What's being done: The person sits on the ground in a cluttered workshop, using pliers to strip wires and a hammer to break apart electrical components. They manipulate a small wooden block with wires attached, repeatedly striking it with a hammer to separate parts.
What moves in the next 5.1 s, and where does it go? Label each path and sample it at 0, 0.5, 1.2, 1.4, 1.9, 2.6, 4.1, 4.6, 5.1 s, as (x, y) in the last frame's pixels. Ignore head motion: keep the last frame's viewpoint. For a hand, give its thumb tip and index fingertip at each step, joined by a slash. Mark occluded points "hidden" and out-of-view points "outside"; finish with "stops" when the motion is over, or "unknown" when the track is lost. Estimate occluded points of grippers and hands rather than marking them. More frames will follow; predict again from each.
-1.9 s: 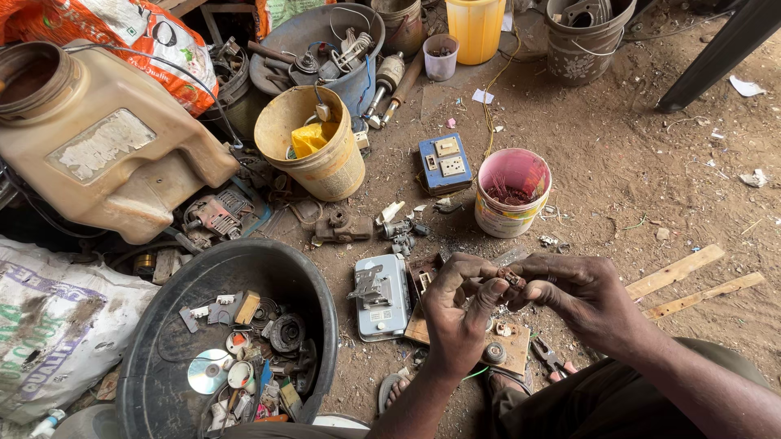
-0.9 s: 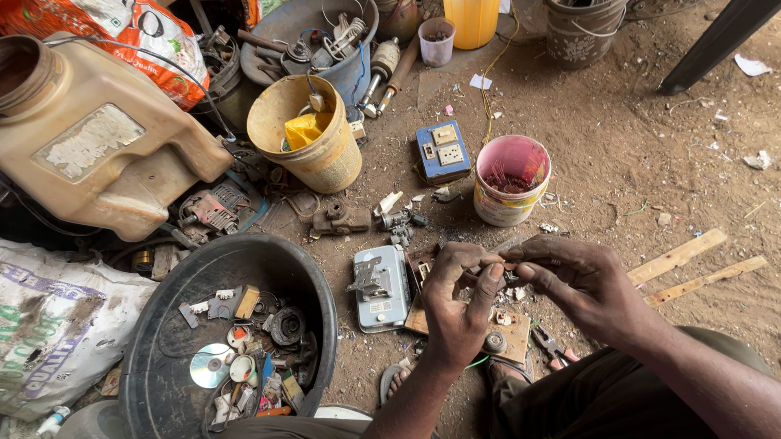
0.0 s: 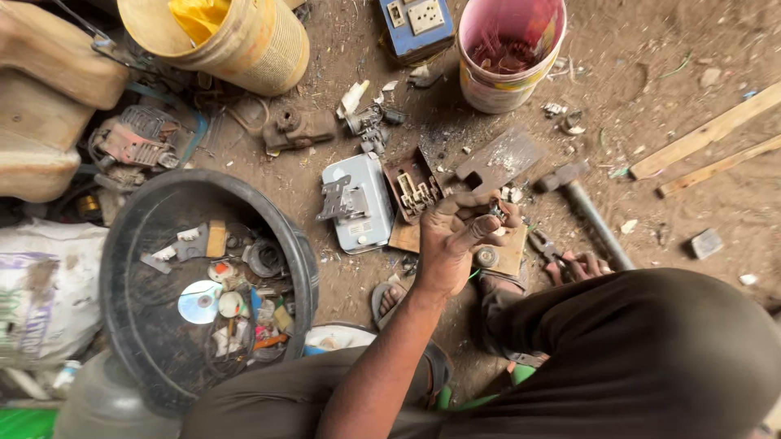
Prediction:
pliers with pink handles: (552, 256) (555, 275) (570, 264) (504, 303) (490, 324) (498, 329) (498, 318) (502, 326) (504, 335)
small metal electrical component: (497, 210) (486, 234) (410, 322) (403, 325) (398, 323) (407, 316) (396, 310) (407, 323) (409, 326)
left hand: (492, 224)/(491, 201) (483, 249)/(482, 224) (410, 332)/(406, 313) (409, 339)/(392, 322) (413, 342)/(386, 325) (418, 330)/(395, 307) (402, 326)/(400, 302) (412, 341)/(408, 319) (412, 343)/(407, 310)
right hand: (673, 318)/(656, 295) (707, 299)/(691, 269) (595, 294)/(563, 257) (558, 323)/(523, 291) (534, 354)/(510, 307) (541, 364)/(520, 318) (537, 359)/(519, 310) (567, 352)/(540, 307) (547, 370)/(537, 323)

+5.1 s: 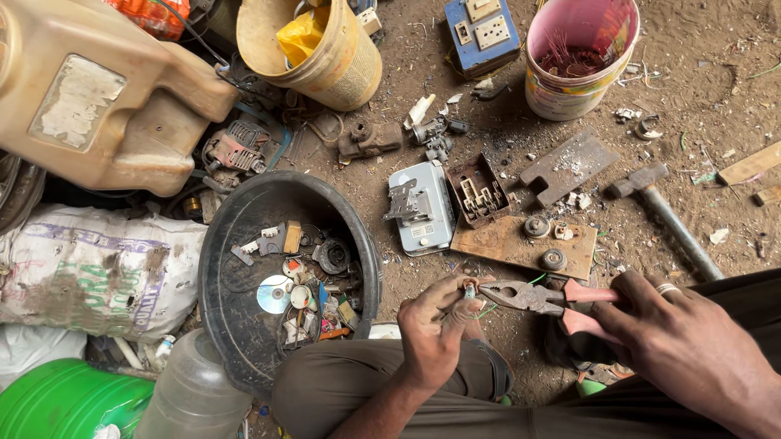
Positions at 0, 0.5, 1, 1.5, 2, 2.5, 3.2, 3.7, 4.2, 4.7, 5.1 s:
pliers with pink handles: (561, 304) (566, 302) (564, 310) (566, 337) (571, 340) (570, 343) (581, 312) (565, 306) (579, 303) (564, 285) (565, 283)
small metal electrical component: (470, 289) (460, 290) (471, 308) (477, 310) (480, 309) (485, 313) (491, 281) (470, 291) (500, 319) (542, 347) (546, 348)
left hand: (473, 302)/(468, 277) (455, 302)/(462, 287) (483, 324)/(477, 291) (487, 338)/(477, 287) (474, 319)/(485, 289) (448, 292)/(464, 291) (440, 282)/(469, 272) (468, 296)/(477, 282) (502, 333)/(499, 308) (539, 361)/(537, 332) (542, 359)/(544, 337)
right hand: (605, 345)/(596, 301) (599, 343)/(577, 297) (598, 354)/(567, 316) (601, 384)/(571, 354) (586, 379)/(588, 380) (599, 388)/(576, 363) (605, 347)/(594, 310) (599, 345)/(589, 306) (588, 351)/(588, 323) (560, 353)/(555, 342) (566, 351)/(548, 335)

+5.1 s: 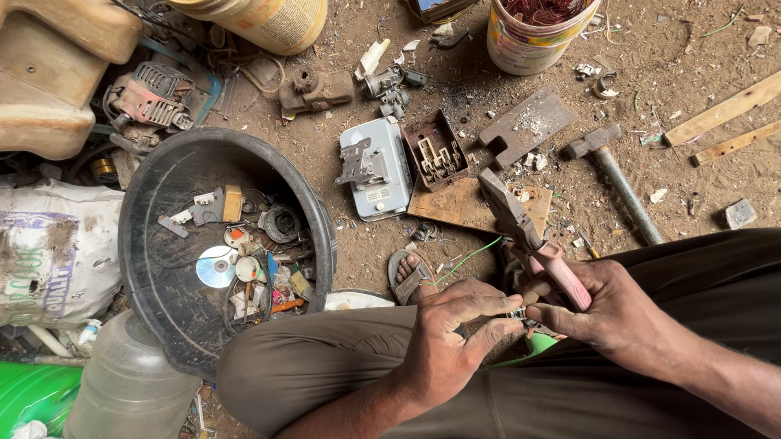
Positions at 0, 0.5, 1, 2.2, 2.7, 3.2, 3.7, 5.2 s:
pliers with pink handles: (537, 244) (536, 247) (535, 255) (538, 268) (536, 267) (538, 270) (534, 283) (529, 276)
small metal electrical component: (517, 313) (509, 309) (456, 275) (442, 271) (441, 271) (438, 276) (442, 274) (436, 267)
left hand: (515, 327)/(517, 304) (509, 322)/(507, 296) (459, 285)/(460, 264) (441, 287)/(439, 266) (442, 288)/(439, 264) (443, 287)/(440, 265) (433, 287)/(448, 253) (436, 277)/(441, 253)
right hand: (537, 315)/(519, 299) (527, 312)/(520, 280) (558, 303)/(538, 268) (586, 303)/(570, 268) (583, 299)/(558, 257) (575, 304)/(571, 267) (564, 320)/(539, 296) (572, 316)/(539, 278)

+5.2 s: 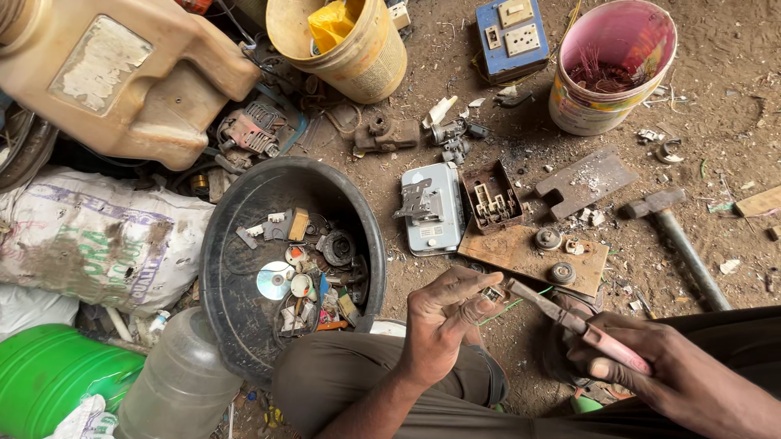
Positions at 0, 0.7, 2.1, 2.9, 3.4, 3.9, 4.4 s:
pliers with pink handles: (578, 327) (571, 329) (571, 317) (581, 311) (597, 297) (739, 249) (696, 256)
left hand: (490, 303)/(497, 282) (490, 297)/(494, 281) (483, 289)/(496, 281) (467, 275)/(481, 284) (468, 270)/(488, 278) (472, 277)/(481, 283) (499, 269)/(504, 269)
right hand: (622, 375)/(588, 331) (593, 377)/(586, 349) (593, 359)/(580, 326) (594, 360)/(597, 332) (605, 347)/(598, 313) (689, 298)/(681, 289) (662, 304)/(662, 282)

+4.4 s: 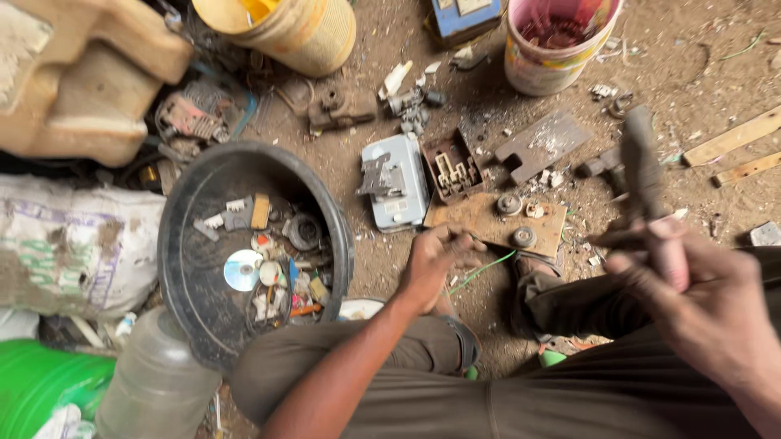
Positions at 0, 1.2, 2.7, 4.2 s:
pliers with pink handles: (653, 213) (591, 220) (549, 233) (552, 265)
small metal electrical component: hidden (534, 285) (527, 285) (477, 250)
left hand: (465, 242)/(471, 241) (522, 294)/(523, 282) (520, 296)/(530, 275) (471, 265)/(472, 241)
right hand: (622, 265)/(622, 243) (566, 287)/(565, 248) (539, 293)/(536, 265) (573, 310)/(548, 269)

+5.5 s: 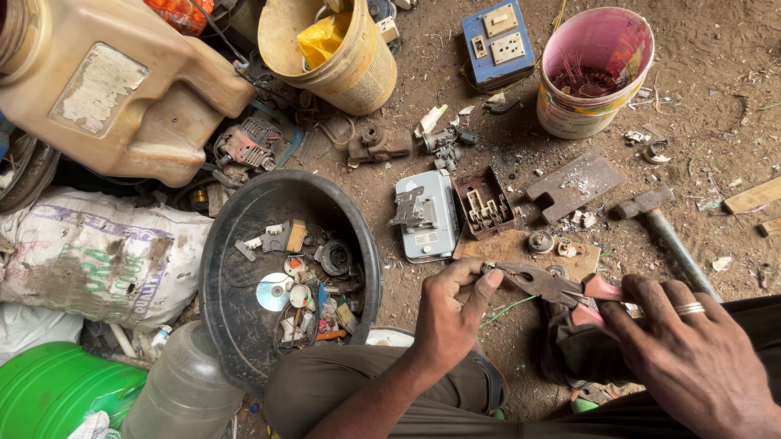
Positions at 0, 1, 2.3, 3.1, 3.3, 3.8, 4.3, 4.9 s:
pliers with pink handles: (576, 294) (598, 299) (640, 248) (634, 252) stops
small metal electrical component: (488, 268) (500, 282) hidden hidden hidden hidden hidden hidden
wooden board with round switches and wires: (528, 256) (528, 256) (528, 256) (504, 264) (504, 268) (509, 261) (503, 273) (491, 261)
rusty open fuse box: (483, 202) (483, 202) (483, 202) (483, 202) (483, 202) (464, 186) (471, 183) hidden
left hand: (497, 278)/(496, 281) (505, 303)/(504, 295) (475, 174)/(472, 162) (517, 250)/(516, 219) (514, 252)/(516, 221) (515, 249)/(516, 218) (511, 223)/(515, 226) (462, 207)/(478, 231)
right hand: (630, 349)/(614, 303) (639, 337)/(623, 300) (637, 273)/(643, 259) (551, 242)/(548, 230) (547, 242)/(543, 235) (550, 233)/(545, 228) (529, 228)/(522, 205) (529, 220)/(513, 204)

